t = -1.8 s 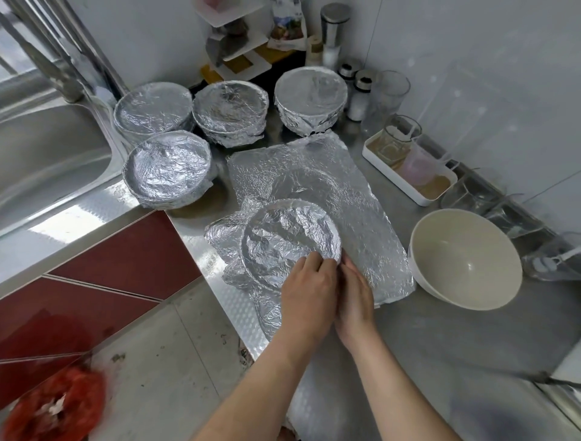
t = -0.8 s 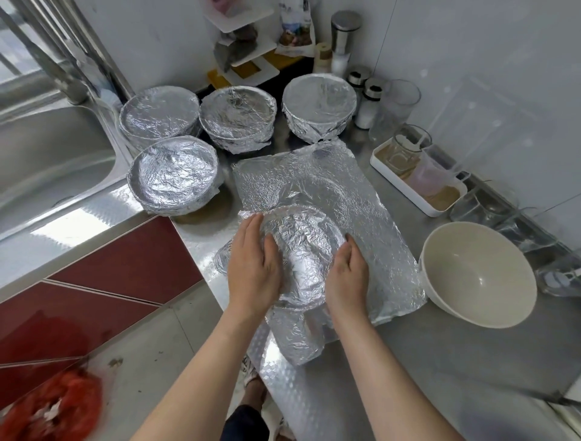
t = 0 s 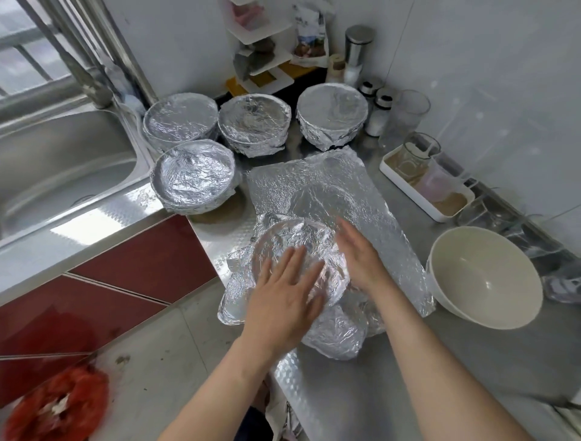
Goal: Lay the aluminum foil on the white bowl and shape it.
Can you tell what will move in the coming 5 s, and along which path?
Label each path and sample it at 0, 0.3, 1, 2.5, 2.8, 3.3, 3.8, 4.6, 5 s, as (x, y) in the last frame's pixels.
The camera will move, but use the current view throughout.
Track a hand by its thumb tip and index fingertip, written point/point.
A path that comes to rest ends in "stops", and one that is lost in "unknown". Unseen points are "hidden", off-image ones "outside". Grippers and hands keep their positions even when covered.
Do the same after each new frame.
foil-covered white bowl: (299, 261) (300, 261) (301, 259) (302, 251) (304, 251) (301, 244) (304, 245) (308, 272) (306, 272)
left hand: (324, 289)/(319, 258) (337, 307)/(340, 273) (339, 293)/(338, 266) (337, 295)/(336, 258) (329, 295)/(312, 235) (332, 283)/(312, 236) (280, 218)/(266, 199) (275, 267)/(260, 255) (274, 236)/(273, 219)
right hand: (334, 232)/(334, 214) (352, 267)/(340, 246) (351, 270)/(347, 252) (356, 277)/(380, 257) (360, 257)/(363, 237) (340, 256)/(350, 246) (351, 240)/(353, 227) (333, 236)/(335, 223) (327, 234)/(327, 220)

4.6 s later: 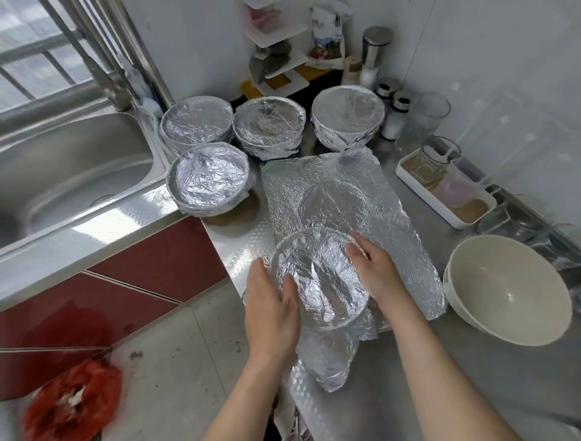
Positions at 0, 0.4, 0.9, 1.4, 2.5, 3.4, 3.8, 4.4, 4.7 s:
foil-covered white bowl: (320, 277) (318, 277) (312, 279) (314, 280) (304, 279) (303, 287) stops
left hand: (286, 272)/(272, 259) (286, 240)/(285, 223) (261, 264)/(265, 251) (273, 240)/(268, 227) (269, 240)/(258, 223) (308, 222)/(301, 231) (290, 230)/(289, 216) (291, 233)/(299, 224) (283, 231)/(294, 229)
right hand: (346, 242)/(349, 228) (340, 239)/(340, 225) (304, 225)/(295, 219) (369, 270)/(361, 234) (343, 251)/(340, 243) (319, 224)/(334, 247) (339, 235)/(324, 218) (338, 239)/(328, 226) (324, 230)/(317, 233)

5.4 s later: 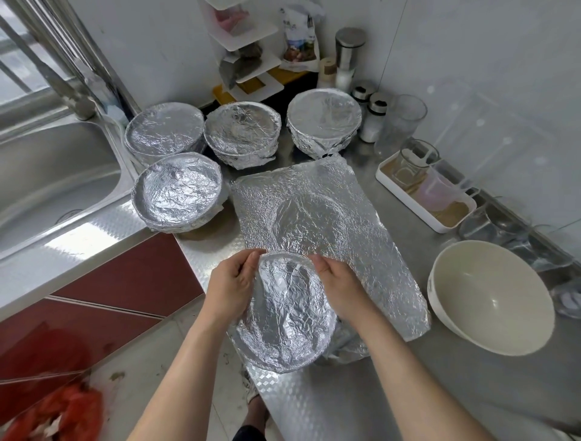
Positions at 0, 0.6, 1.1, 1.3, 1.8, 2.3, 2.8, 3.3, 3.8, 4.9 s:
foil-covered white bowl: (282, 312) (285, 313) (281, 300) (268, 299) (270, 300) (273, 296) (271, 298) (271, 303) (273, 287) (243, 266)
left hand: (256, 252)/(265, 250) (271, 259)/(268, 248) (232, 256)/(242, 248) (216, 268)/(225, 263) (215, 270)/(226, 266) (216, 272)/(227, 275) (243, 242)/(237, 225) (288, 233)/(277, 251) (255, 221)/(261, 216) (195, 260)/(214, 262)
right hand: (314, 254)/(303, 271) (303, 258)/(296, 257) (279, 240)/(276, 232) (256, 246)/(256, 245) (319, 284)/(300, 257) (320, 267)/(313, 258) (309, 254)/(308, 239) (301, 258)/(298, 245) (281, 224)/(269, 222) (296, 250)/(291, 237)

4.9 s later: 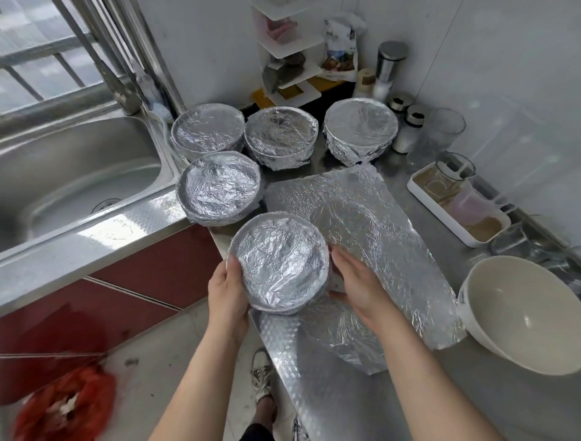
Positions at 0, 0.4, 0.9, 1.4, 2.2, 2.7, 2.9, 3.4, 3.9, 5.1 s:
foil-covered white bowl: (279, 262) (279, 263) (283, 273) (281, 276) (284, 277) (283, 280) (278, 281) (251, 252) (246, 236) (247, 212)
left hand: (234, 253)/(251, 256) (241, 254)/(252, 252) (241, 259)/(255, 256) (237, 255)/(256, 267) (243, 241)/(258, 251) (255, 230)/(257, 250) (244, 238)/(240, 263) (186, 213)/(203, 199) (199, 228)/(213, 201) (159, 199)/(193, 188)
right hand: (331, 251)/(325, 239) (322, 256)/(316, 249) (324, 247)/(324, 238) (322, 251)/(320, 252) (304, 231)/(307, 242) (292, 227)/(291, 222) (292, 220)/(293, 225) (265, 271)/(276, 191) (235, 294)/(234, 179) (291, 214)/(294, 194)

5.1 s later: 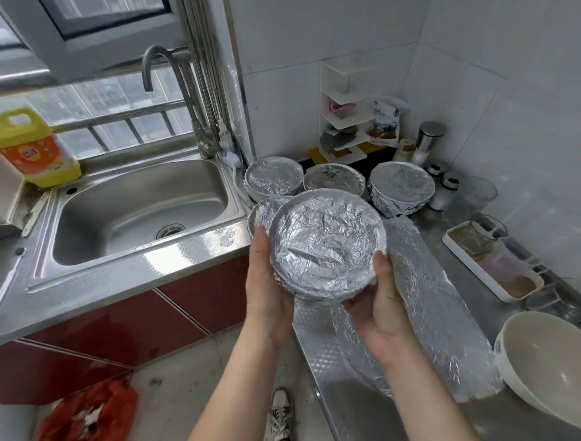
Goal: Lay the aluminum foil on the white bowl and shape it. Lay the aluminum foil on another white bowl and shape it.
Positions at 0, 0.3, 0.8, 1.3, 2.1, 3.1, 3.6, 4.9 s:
foil-covered white bowl: (327, 246) (322, 240) (316, 246) (339, 265) (342, 281) (288, 217) (344, 239) (344, 263)
large aluminum foil sheet: (418, 305) (418, 305) (418, 305) (418, 305) (418, 305) (398, 310) (396, 321) (348, 332)
left hand: (270, 230)/(283, 224) (271, 224)/(290, 224) (275, 244)/(300, 242) (266, 246)/(283, 233) (314, 276)/(314, 260) (270, 224)/(270, 228) (325, 243)/(311, 235) (324, 267)/(317, 260)
right hand: (368, 250)/(358, 236) (351, 264)/(358, 232) (360, 267)/(362, 240) (363, 269)/(353, 253) (414, 230)/(377, 238) (332, 323)/(358, 298) (423, 285)/(452, 275) (393, 308)/(398, 308)

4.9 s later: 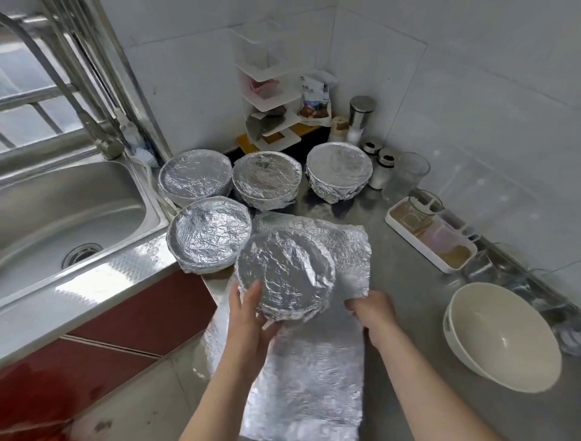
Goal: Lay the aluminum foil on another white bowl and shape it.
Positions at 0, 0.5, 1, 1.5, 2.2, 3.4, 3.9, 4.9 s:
foil-covered white bowl: (285, 274) (302, 235) (308, 234) (314, 244) stops
large aluminum foil sheet: (306, 334) (411, 300) (462, 268) (454, 256) (333, 336) (342, 358) (335, 353) (341, 354)
left hand: (262, 283)/(256, 270) (289, 241)/(272, 249) (302, 247)/(284, 247) (324, 288)/(306, 282) (246, 428)/(248, 379) (248, 395)/(277, 382) (273, 430)/(277, 423) (281, 432)/(261, 438)
right hand: (346, 304)/(351, 303) (465, 247)/(466, 241) (540, 240)/(538, 248) (563, 242)/(553, 243) (431, 342)/(421, 283) (433, 440)/(401, 422) (433, 427)/(422, 421) (425, 399)/(432, 396)

